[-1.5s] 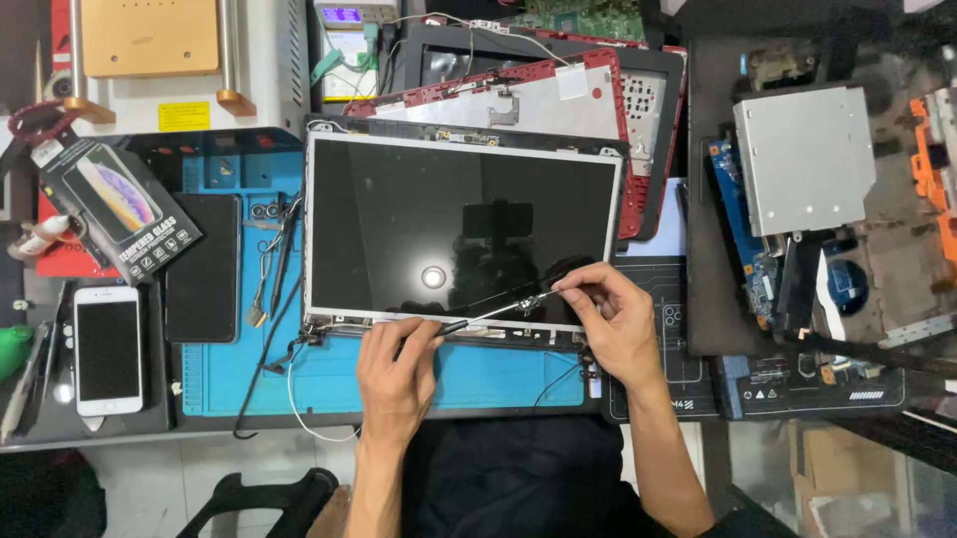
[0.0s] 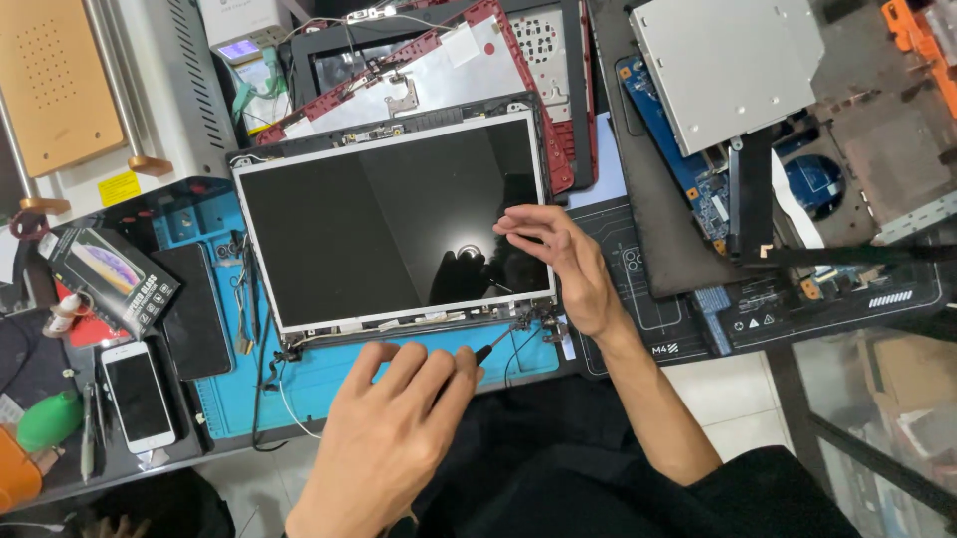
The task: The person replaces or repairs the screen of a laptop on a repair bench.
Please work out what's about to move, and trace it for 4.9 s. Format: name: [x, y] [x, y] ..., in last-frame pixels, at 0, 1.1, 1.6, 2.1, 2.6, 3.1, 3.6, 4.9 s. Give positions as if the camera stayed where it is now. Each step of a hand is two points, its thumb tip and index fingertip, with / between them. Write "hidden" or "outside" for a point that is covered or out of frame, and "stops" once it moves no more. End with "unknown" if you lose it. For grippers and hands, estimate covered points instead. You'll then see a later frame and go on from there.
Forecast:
black-handled precision screwdriver: [481, 354] [496, 338] [515, 339] [527, 334] [532, 337] [536, 343] [529, 332] [415, 311]
left hand: [462, 385]/[463, 352] [516, 363]/[489, 320] [512, 400]/[517, 364] [519, 386]/[514, 358] [516, 389]/[505, 368] [546, 400]/[538, 379] [516, 378]/[507, 362] [401, 318]/[396, 307]
right hand: [561, 231]/[513, 213] [560, 232]/[511, 221] [558, 233]/[509, 225] [562, 232]/[513, 224] [564, 234]/[513, 228] [566, 235]/[512, 228] [566, 234]/[514, 229] [496, 304]/[493, 279]

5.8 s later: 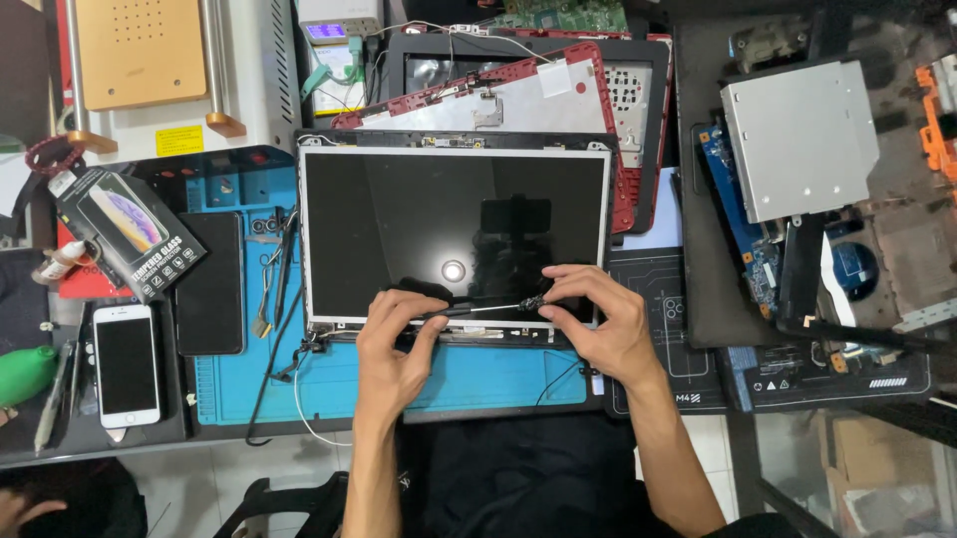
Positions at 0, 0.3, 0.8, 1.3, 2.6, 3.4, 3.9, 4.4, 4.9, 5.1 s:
right hand: [544, 310]/[554, 299] [547, 308]/[556, 298] [549, 308]/[557, 295] [551, 306]/[555, 296] [556, 305]/[556, 293] [571, 294]/[567, 288] [568, 290]/[563, 285] [614, 288]/[624, 252] [601, 309]/[625, 255] [599, 306]/[618, 259]

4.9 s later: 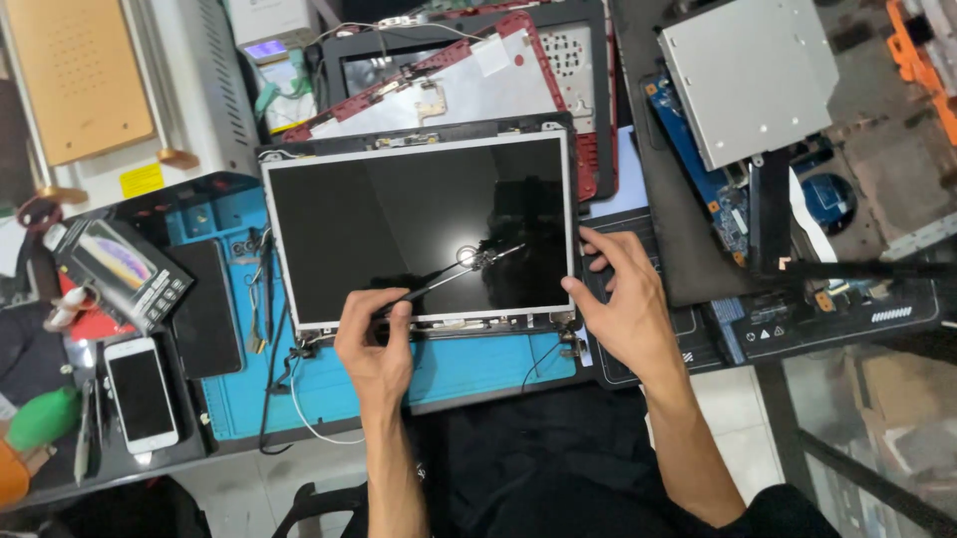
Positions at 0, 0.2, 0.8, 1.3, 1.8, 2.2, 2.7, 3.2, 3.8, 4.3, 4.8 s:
black-handled precision screwdriver: [428, 288] [429, 295] [411, 308] [420, 302] [418, 288] [414, 287] [408, 287] [404, 288] [406, 284] [425, 296] [467, 332]
left hand: [407, 302]/[401, 294] [405, 312]/[398, 302] [390, 321]/[381, 312] [396, 316]/[389, 306] [392, 305]/[387, 296] [390, 305]/[384, 296] [387, 303]/[380, 296] [382, 305]/[377, 299] [384, 300]/[377, 293] [392, 311]/[388, 298] [432, 357]/[456, 328]
right hand: [566, 285]/[580, 228] [564, 282]/[574, 232] [557, 285]/[568, 236] [560, 269]/[570, 217] [588, 289]/[581, 237] [578, 294]/[583, 226] [575, 279]/[582, 242] [571, 276]/[576, 253] [560, 285]/[566, 249] [557, 281]/[566, 243] [553, 285]/[553, 270]

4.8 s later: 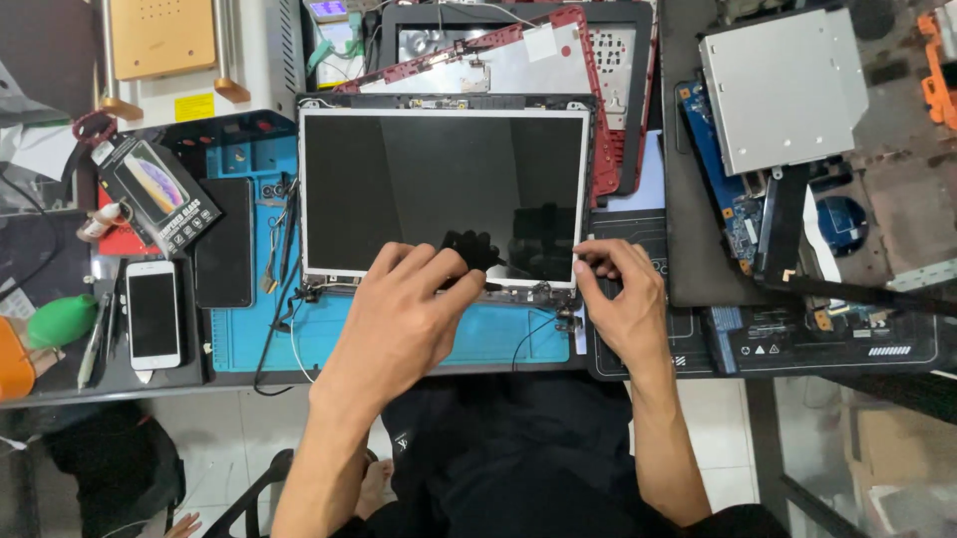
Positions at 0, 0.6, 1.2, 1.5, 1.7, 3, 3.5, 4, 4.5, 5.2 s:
black-handled precision screwdriver: [487, 285] [528, 296] [578, 308] [581, 313] [581, 313] [565, 325] [563, 328] [573, 323] [579, 321] [560, 326]
left hand: [452, 305]/[478, 278] [491, 325]/[511, 295] [549, 366]/[558, 333] [560, 368]/[568, 330] [548, 361]/[566, 312] [541, 364]/[541, 327] [564, 365]/[522, 357] [547, 359]/[543, 334] [562, 361]/[555, 341] [581, 372]/[566, 354]

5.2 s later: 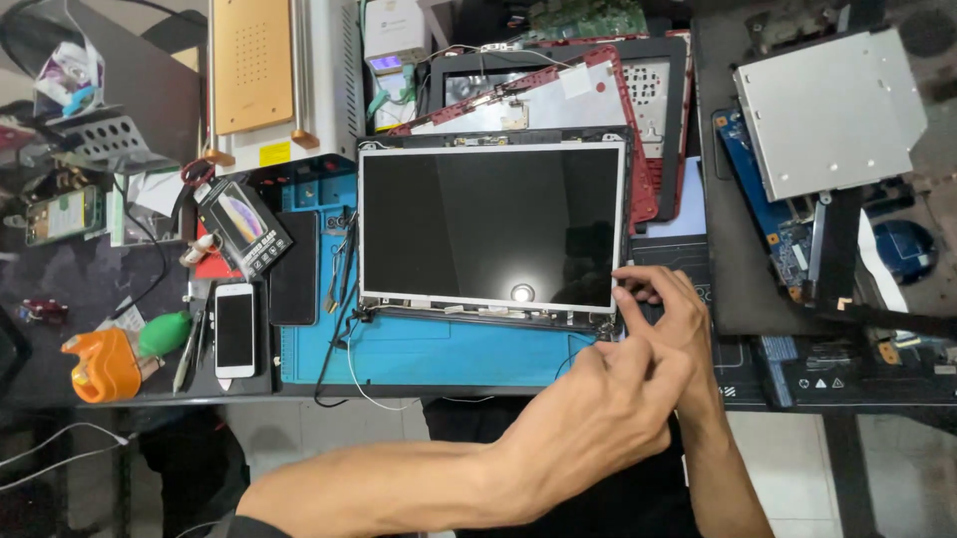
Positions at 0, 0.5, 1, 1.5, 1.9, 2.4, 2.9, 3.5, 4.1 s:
black-handled precision screwdriver: [601, 341] [462, 305] [367, 281] [449, 325] [527, 341] [571, 342] [593, 350] [598, 347] [533, 343]
left hand: [621, 388]/[607, 369] [563, 356]/[561, 333] [364, 309]/[361, 304] [417, 333]/[414, 319] [512, 367]/[503, 348] [558, 394]/[557, 354] [602, 387]/[574, 368] [594, 369]/[586, 351] [519, 371]/[499, 374]
right hand: [616, 292]/[619, 271] [617, 294]/[627, 268] [614, 301]/[622, 267] [618, 321]/[620, 272] [613, 320]/[615, 271] [608, 322]/[611, 269] [610, 322]/[612, 267] [612, 315]/[611, 261] [610, 322]/[615, 294]

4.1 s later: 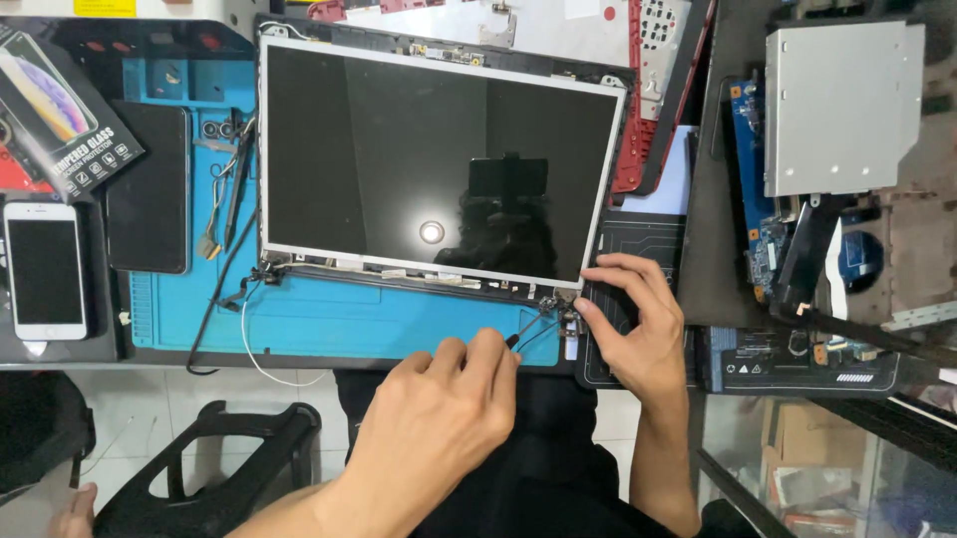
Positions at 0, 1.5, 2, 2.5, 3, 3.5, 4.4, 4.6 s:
black-handled precision screwdriver: [514, 339] [566, 331] [570, 335] [580, 324] [606, 319] [612, 315] [617, 324] [606, 323]
left hand: [497, 374]/[473, 378] [537, 372]/[538, 342] [550, 380]/[548, 340] [554, 359]/[549, 318] [582, 369]/[571, 349] [600, 372]/[608, 332] [601, 382]/[609, 341] [583, 379]/[579, 352]

